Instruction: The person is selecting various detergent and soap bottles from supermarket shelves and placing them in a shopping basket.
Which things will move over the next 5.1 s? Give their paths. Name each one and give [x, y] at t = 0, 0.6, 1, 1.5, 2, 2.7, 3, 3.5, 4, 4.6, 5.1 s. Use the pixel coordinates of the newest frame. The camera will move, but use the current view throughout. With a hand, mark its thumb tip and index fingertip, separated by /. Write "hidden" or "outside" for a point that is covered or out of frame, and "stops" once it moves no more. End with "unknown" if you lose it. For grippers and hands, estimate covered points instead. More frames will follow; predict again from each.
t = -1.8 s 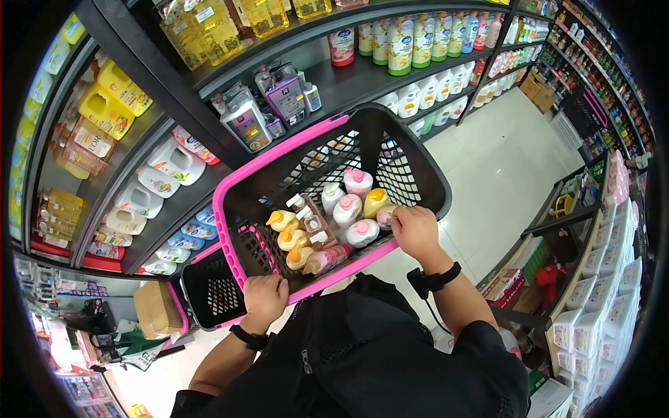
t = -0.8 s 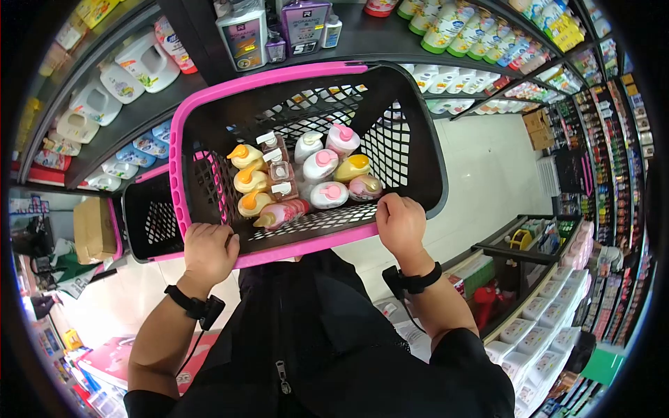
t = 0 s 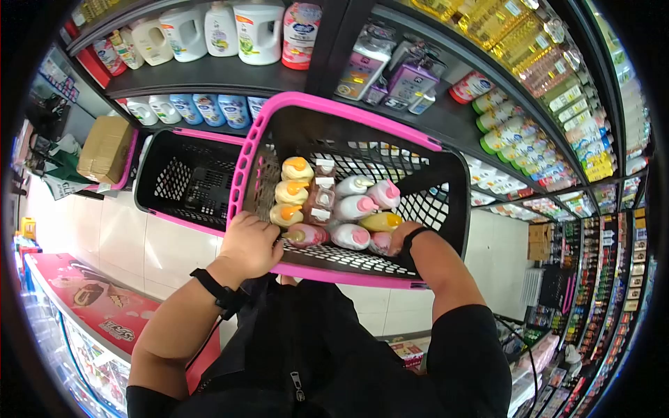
pink floral bottle with gold pump: [380, 243] [382, 244] [401, 241] [390, 244] [322, 248] [193, 97] [227, 62] [282, 43] [284, 47] [294, 49] [293, 48]
left hand: [279, 244]/[271, 239] [279, 244]/[272, 239] [282, 247]/[273, 240] [360, 282]/[376, 205] [318, 308]/[329, 199] [188, 141]/[193, 83] [220, 90]/[219, 58] [272, 67]/[276, 40] [277, 71]/[282, 48] [281, 89]/[284, 66] [281, 90]/[284, 65]
right hand: [394, 258]/[398, 248] [392, 251]/[396, 244] [425, 245]/[427, 237] [454, 266]/[465, 243] [349, 296]/[390, 140] [219, 184]/[248, 130] [279, 244]/[293, 231] [282, 231]/[295, 228] [278, 82]/[298, 65] [281, 77]/[293, 71] [279, 81]/[294, 73]

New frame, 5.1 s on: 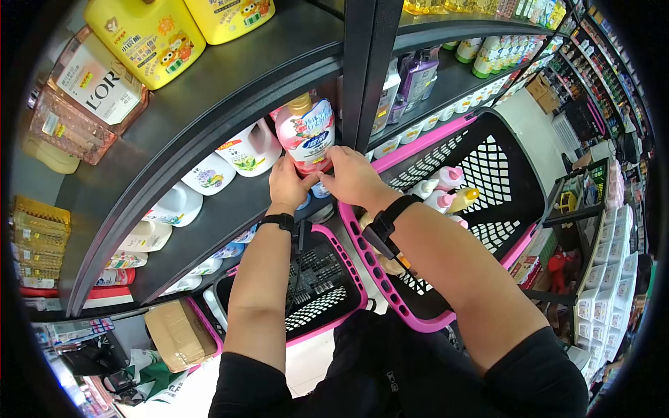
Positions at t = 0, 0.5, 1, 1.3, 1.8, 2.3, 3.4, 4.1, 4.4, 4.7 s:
light pink pump bottle: [447, 179] [447, 179] [447, 179] [447, 179] [447, 179] [447, 179] [445, 179] [449, 183] [472, 173] [500, 194]
left hand: [319, 176]/[298, 151] [319, 179]/[296, 150] [319, 178]/[298, 152] [322, 175]/[298, 154] [318, 176]/[298, 153] [371, 263]/[348, 237] [395, 278]/[374, 252] [398, 279]/[377, 254] [400, 278]/[376, 254] [418, 276]/[388, 240]
right hand: [325, 176]/[330, 157] [326, 178]/[330, 163] [327, 181]/[328, 160] [346, 201]/[344, 178] [457, 292]/[454, 273] [506, 176]/[504, 161] [455, 184]/[452, 163] [452, 178]/[454, 168] [481, 163]/[484, 152] [527, 171]/[539, 157]

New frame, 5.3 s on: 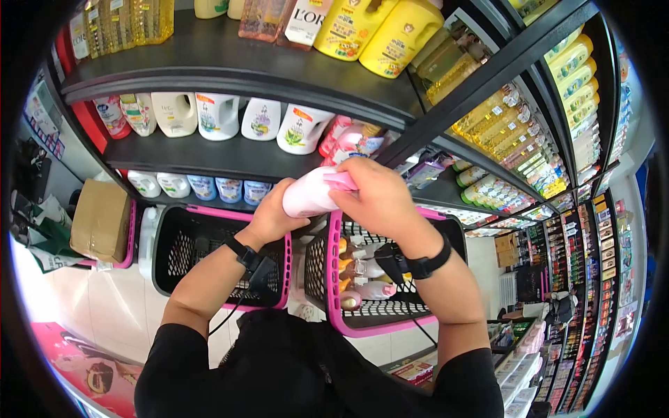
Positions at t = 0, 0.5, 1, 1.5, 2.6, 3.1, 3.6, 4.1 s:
light pink pump bottle: [315, 192] [299, 147] [310, 144] stops
yellow pump bottle: [399, 275] [399, 275] [399, 275] [399, 275] [397, 274] [383, 274] [388, 274] [420, 273]
left hand: [307, 223]/[298, 183] [292, 175]/[287, 145] [302, 173]/[301, 142] [303, 174]/[297, 145] [262, 273]/[259, 270] [244, 347]/[232, 343] [272, 338]/[256, 333] [344, 290]/[328, 267]
right hand: [337, 195]/[343, 173] [313, 145]/[321, 127] [333, 244]/[334, 215] [364, 309]/[373, 288] [410, 288]/[409, 279] [405, 274]/[405, 267] [409, 273]/[408, 266] [447, 276]/[448, 267]

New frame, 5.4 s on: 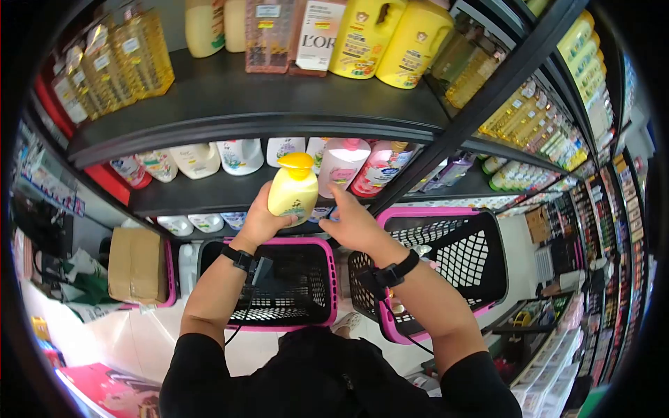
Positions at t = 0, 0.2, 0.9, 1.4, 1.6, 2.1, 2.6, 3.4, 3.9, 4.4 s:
yellow pump bottle: [293, 191] [294, 176] [292, 169] stops
white bottle with pink pump: [418, 268] [418, 268] [418, 268] [418, 268] [418, 268] [418, 268] [414, 270] [418, 275] [435, 277] [340, 276]
left hand: [296, 220]/[284, 184] [293, 203]/[285, 171] [286, 196]/[280, 172] [288, 195]/[283, 175] [288, 194]/[284, 177] [271, 277]/[264, 274] [291, 415]/[283, 414] [306, 405]/[298, 405] [269, 324]/[260, 317] [308, 307]/[310, 253]
right hand: [324, 223]/[332, 184] [307, 224]/[316, 189] [311, 257]/[314, 237] [354, 294]/[356, 274] [368, 299]/[370, 280] [448, 260]/[450, 253] [426, 265]/[425, 260] [425, 275]/[430, 265] [456, 276]/[463, 266] [386, 269]/[395, 247]

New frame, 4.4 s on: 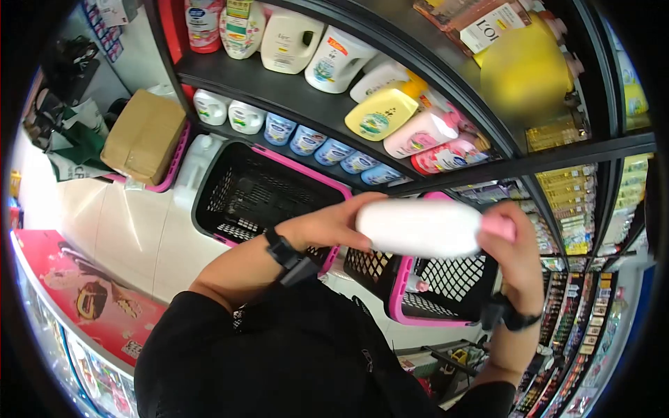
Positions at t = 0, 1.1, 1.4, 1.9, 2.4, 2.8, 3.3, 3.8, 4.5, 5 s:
white bottle with pink pump: [421, 228] [277, 66] [273, 60] [279, 63] stops
white bottle with white pump: [420, 244] [420, 244] [420, 244] [420, 244] [420, 244] [417, 246] [424, 254] [495, 262] [337, 104] [329, 87]
left hand: [370, 246]/[383, 194] [280, 97]/[267, 60] [282, 91]/[251, 59] [272, 88]/[264, 61] [258, 260]/[254, 265] [243, 326]/[231, 321] [244, 309]/[233, 302] [418, 251]/[428, 226] [324, 128]/[324, 91] [324, 107]/[317, 78]
right hand: [480, 237]/[490, 222] [286, 54]/[306, 47] [273, 37]/[285, 36] [416, 240]/[416, 226] [463, 262]/[463, 261] [428, 247]/[430, 240] [437, 251]/[438, 250] [518, 271]/[525, 271] [351, 95]/[375, 93] [336, 69]/[353, 66]

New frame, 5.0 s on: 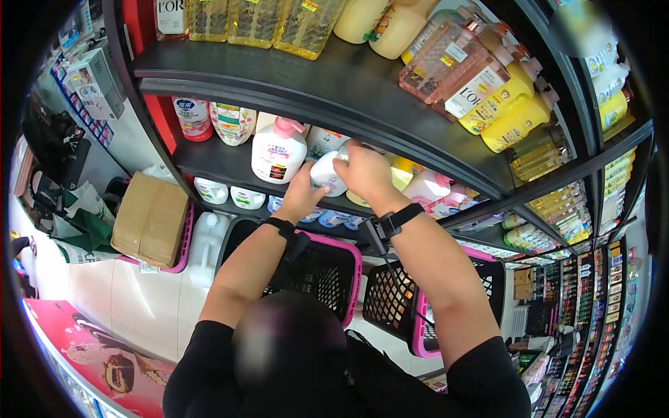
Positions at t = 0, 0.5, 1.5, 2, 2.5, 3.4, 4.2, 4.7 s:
white bottle with pink pump: [429, 316] [429, 316] [429, 316] [429, 316] [428, 315] [421, 309] [510, 302] [279, 229]
left hand: [328, 191]/[316, 163] [328, 192]/[306, 164] [281, 177]/[265, 146] [272, 171]/[254, 145] [262, 322]/[254, 319] [273, 395]/[266, 397] [349, 307]/[337, 293] [261, 264]/[253, 217]
right hand: [337, 162]/[350, 153] [341, 154]/[353, 143] [447, 320]/[461, 307] [469, 331]/[480, 324] [440, 308]/[441, 300] [430, 311]/[435, 299] [539, 299]/[546, 291] [283, 232]/[310, 201]

